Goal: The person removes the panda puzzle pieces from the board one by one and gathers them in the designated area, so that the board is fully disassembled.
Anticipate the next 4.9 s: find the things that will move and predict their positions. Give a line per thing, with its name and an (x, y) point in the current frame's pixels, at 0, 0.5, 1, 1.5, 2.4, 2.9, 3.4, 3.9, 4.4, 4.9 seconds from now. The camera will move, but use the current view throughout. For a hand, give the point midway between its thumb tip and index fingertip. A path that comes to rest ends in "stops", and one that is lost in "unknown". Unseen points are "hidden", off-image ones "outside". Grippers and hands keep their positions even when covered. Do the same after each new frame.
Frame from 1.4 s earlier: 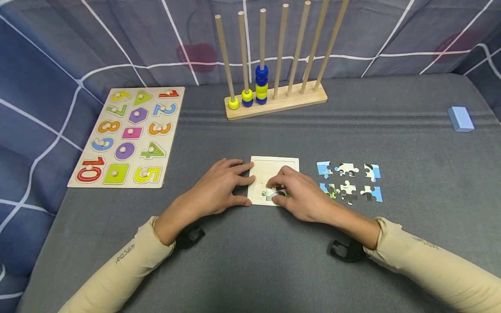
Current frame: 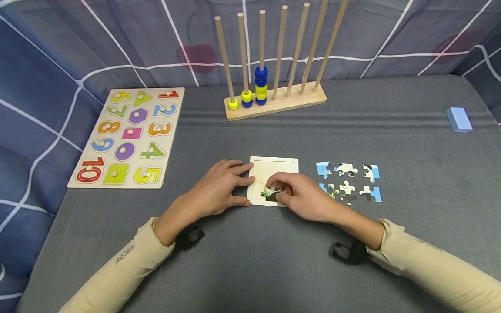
green and black panda puzzle edge piece: (272, 195) (273, 193) (288, 192) (322, 203) (352, 216) (353, 216) (353, 217) (352, 218) (351, 218) hidden
right hand: (271, 193) (273, 192) (289, 191) (324, 201) (353, 215) (354, 219) (352, 221) (351, 221) (346, 219) (313, 208)

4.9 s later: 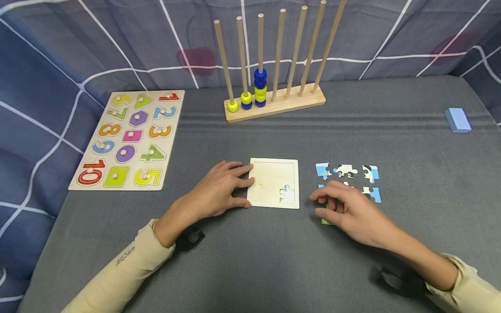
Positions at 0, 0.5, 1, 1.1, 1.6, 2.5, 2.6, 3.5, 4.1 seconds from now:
green panda puzzle corner piece: (288, 196) (288, 195) (287, 195) (287, 196) (288, 195) (287, 196) (287, 197) (329, 203) (371, 217)
right hand: (312, 209) (288, 195) (287, 194) (287, 194) (288, 193) (287, 192) (288, 194) (328, 200) (370, 212)

